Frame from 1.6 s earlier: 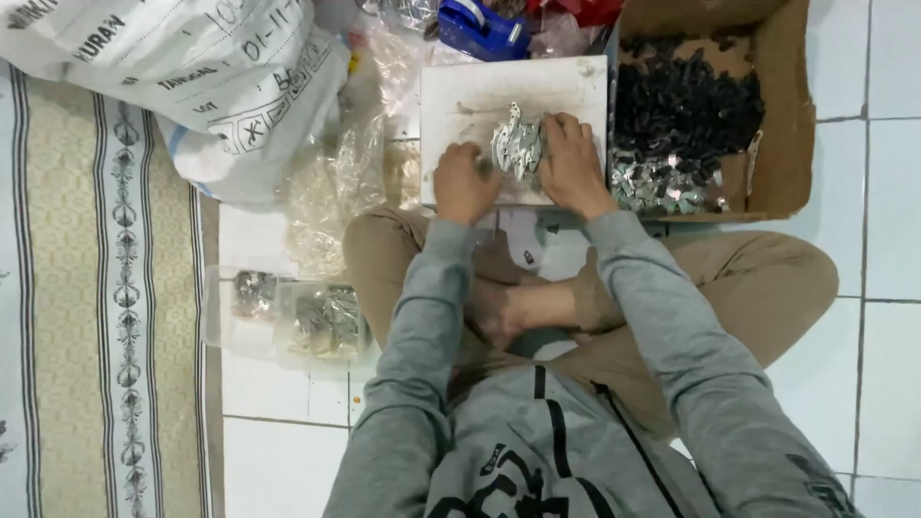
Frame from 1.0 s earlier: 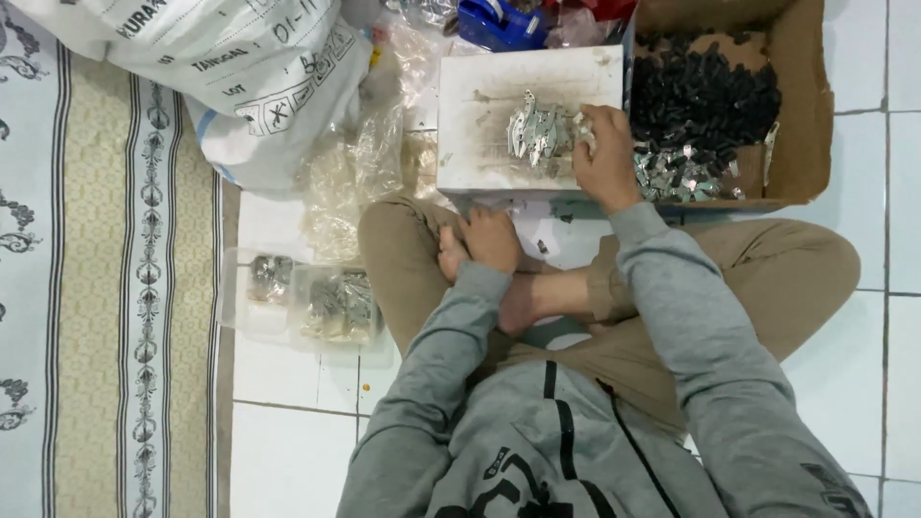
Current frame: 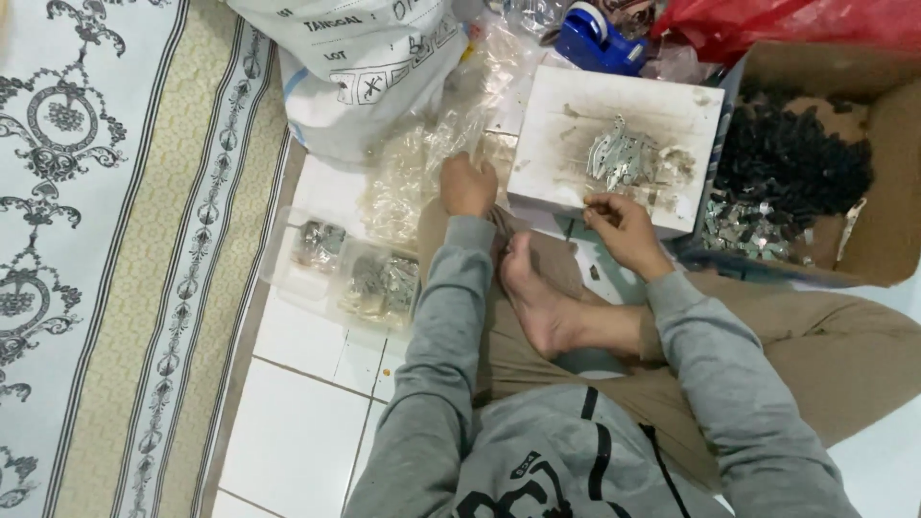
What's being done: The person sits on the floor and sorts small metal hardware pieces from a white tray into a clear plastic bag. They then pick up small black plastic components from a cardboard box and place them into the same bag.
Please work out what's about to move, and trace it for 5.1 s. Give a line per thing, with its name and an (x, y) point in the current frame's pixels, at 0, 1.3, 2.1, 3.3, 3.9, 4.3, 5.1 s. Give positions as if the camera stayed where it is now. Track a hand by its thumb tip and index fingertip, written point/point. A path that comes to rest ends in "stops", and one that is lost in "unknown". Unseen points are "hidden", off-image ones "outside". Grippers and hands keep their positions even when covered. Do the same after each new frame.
clear plastic bag: (458, 137) (589, 137) (572, 147) (553, 112) (551, 118) (547, 115) (555, 112)
bunch of flat silver metal pieces: (619, 155) (619, 155) (619, 155) (619, 145) (615, 150) (622, 160) (608, 130)
left hand: (484, 164)/(465, 159) (607, 193)/(566, 146) (574, 207)/(574, 190) (560, 152)/(561, 145) (563, 158)/(564, 140) (567, 153)/(570, 144) (582, 163)/(592, 144)
right hand: (585, 213)/(584, 200) (594, 192)/(602, 172) (604, 190)/(595, 172) (595, 160)/(641, 144) (624, 158)/(640, 147) (643, 153)/(656, 149) (602, 165)/(612, 163)

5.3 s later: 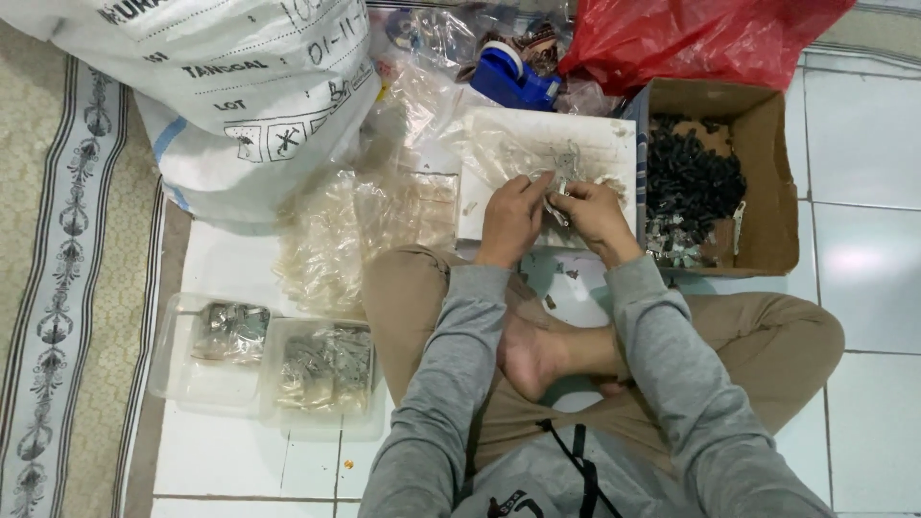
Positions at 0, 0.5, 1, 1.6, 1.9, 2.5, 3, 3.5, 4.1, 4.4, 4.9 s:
left hand: (539, 195)/(551, 176) (540, 196)/(554, 177) (530, 183)/(538, 163) (519, 178)/(526, 163) (521, 178)/(530, 166) (528, 180)/(531, 168) (539, 191)/(537, 166) (531, 205)/(531, 166) (523, 192)/(523, 162) (522, 189)/(522, 161) (517, 187)/(517, 162)
right hand: (548, 194)/(555, 194) (548, 184)/(550, 180) (540, 177)/(547, 158) (555, 188)/(599, 158) (560, 195)/(585, 176) (562, 193)/(570, 182) (560, 214)/(570, 197) (544, 181)/(562, 168) (533, 185)/(552, 149) (534, 183)/(543, 157) (557, 169)/(555, 158)

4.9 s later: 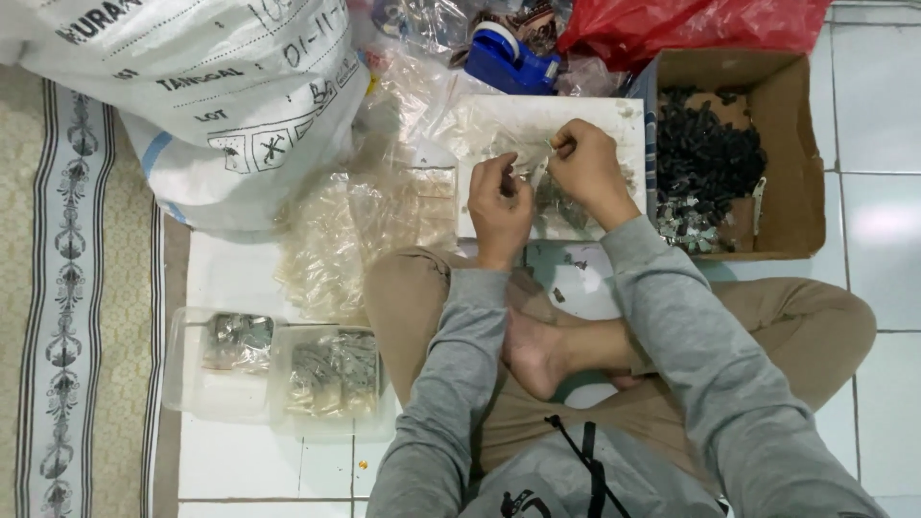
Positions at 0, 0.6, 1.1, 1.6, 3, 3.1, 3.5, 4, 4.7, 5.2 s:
bunch of flat silver metal pieces: hidden (562, 162) (571, 168) (574, 157) (560, 171) (559, 170) (558, 171) (575, 177) (551, 174) (501, 159)
left hand: (515, 183)/(514, 156) (518, 168)/(517, 164) (523, 168)/(525, 165) (504, 160)/(510, 150) (528, 174)/(528, 168) (528, 175)/(528, 168) (527, 177)/(526, 167) (528, 176)/(530, 168) (537, 182)/(539, 168) (531, 184)/(536, 165)
right hand: (559, 158)/(556, 147) (555, 183)/(557, 162) (539, 235)/(524, 227) (555, 193)/(549, 179) (566, 181)/(576, 162) (567, 181)/(577, 162) (567, 180)/(572, 167) (585, 187)/(590, 175) (537, 188)/(551, 179) (540, 176)/(536, 166)

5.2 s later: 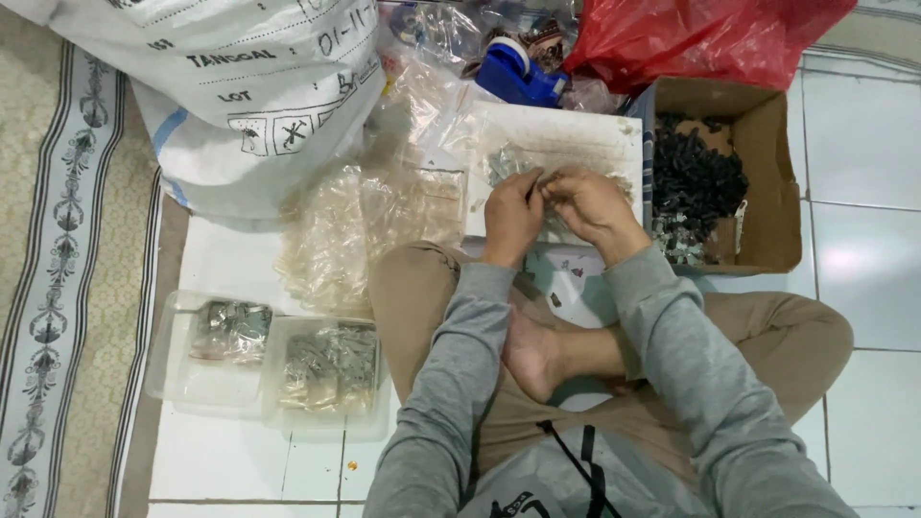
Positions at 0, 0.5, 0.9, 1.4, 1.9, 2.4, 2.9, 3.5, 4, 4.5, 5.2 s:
clear plastic bag: (504, 155) (500, 157) (523, 162) (524, 167) (519, 161) (511, 161) stops
bunch of flat silver metal pieces: (507, 165) (501, 164) (502, 148) (501, 154) stops
left hand: (538, 188)/(543, 170) (540, 180)/(544, 170) (526, 173)/(527, 152) (534, 191)/(534, 176) (535, 187)/(535, 174) (545, 192)/(544, 175) (545, 188)/(549, 173) (535, 176)/(538, 162) (533, 177)/(537, 164) (534, 176)/(538, 165) (541, 181)/(544, 166)
right hand: (543, 183)/(539, 174) (550, 180)/(561, 164) (559, 140)/(555, 128) (572, 214)/(589, 183) (573, 206)/(577, 195) (587, 201)/(595, 189) (550, 188)/(558, 183) (573, 199)/(593, 177) (572, 187)/(577, 173) (575, 186)/(580, 175) (565, 188)/(562, 189)

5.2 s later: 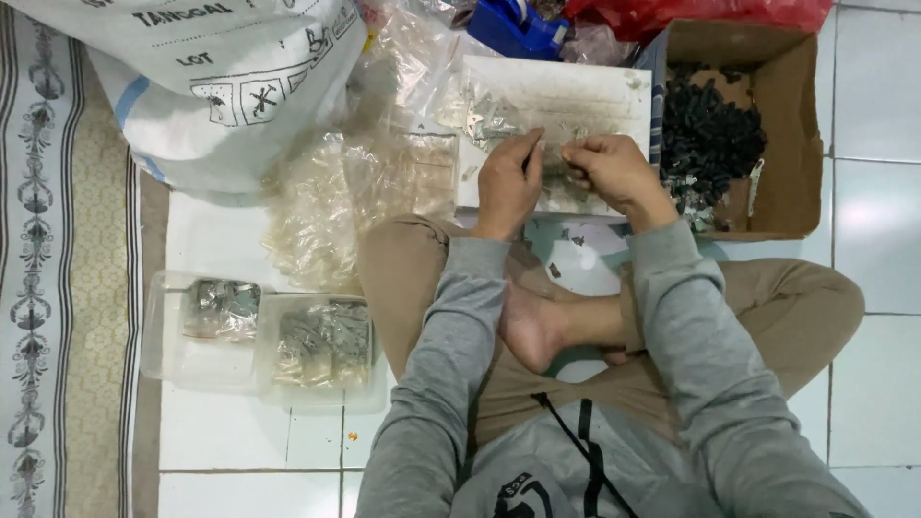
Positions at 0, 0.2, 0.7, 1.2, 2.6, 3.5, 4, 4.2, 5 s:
clear plastic bag: (498, 124) (496, 121) (514, 126) (520, 119) (506, 124) (504, 122) (498, 125) stops
bunch of flat silver metal pieces: (489, 119) (490, 117) (497, 115) (506, 105) (494, 120) stops
flat silver metal strip with hole: (570, 150) (562, 147) (737, 160) (689, 170) hidden hidden hidden hidden hidden
left hand: (538, 146)/(542, 129) (538, 147)/(543, 128) (542, 149)/(547, 132) (531, 136)/(536, 123) (540, 134)/(540, 135) (526, 132)/(533, 132) stops
right hand: (565, 153)/(562, 154) (569, 156)/(561, 141) (776, 171)/(763, 161) (682, 171)/(683, 155) (587, 125)/(589, 89) (583, 164)/(611, 128) (580, 166)/(581, 142) (565, 163)/(574, 141) (543, 192)/(550, 179)

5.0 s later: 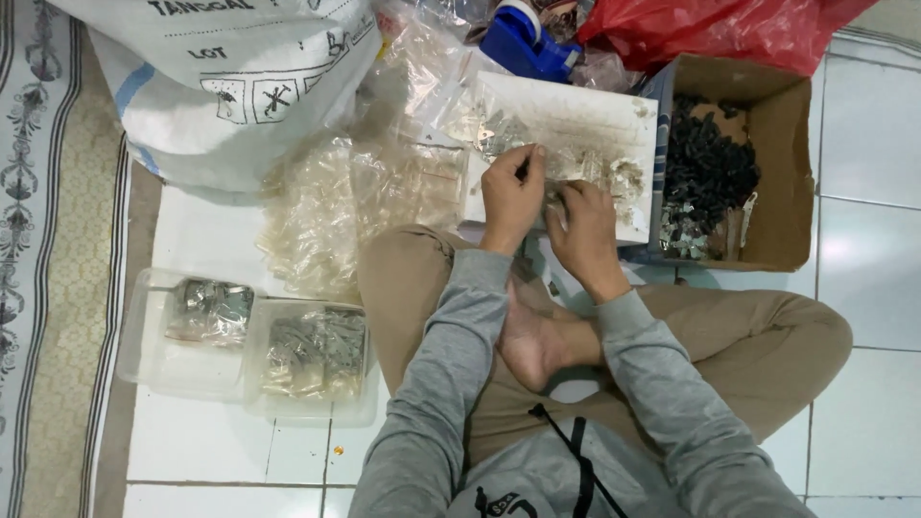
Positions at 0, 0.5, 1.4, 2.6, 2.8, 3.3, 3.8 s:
clear plastic bag: (509, 141) (515, 140) (554, 172) (582, 154) stops
bunch of flat silver metal pieces: (502, 135) (503, 134) (529, 158) (585, 118) (589, 121) stops
left hand: (538, 149)/(542, 149) (545, 151)/(548, 150) (572, 217)/(518, 173) (555, 248)/(563, 217) (555, 236)/(559, 223) (561, 204)/(560, 201) (550, 220)/(557, 208)
right hand: (549, 208)/(556, 195) (567, 225)/(560, 216) (605, 220)/(602, 192) (593, 244)/(584, 229) (596, 240)/(588, 230) (607, 212)/(613, 188) (600, 222)/(602, 206)

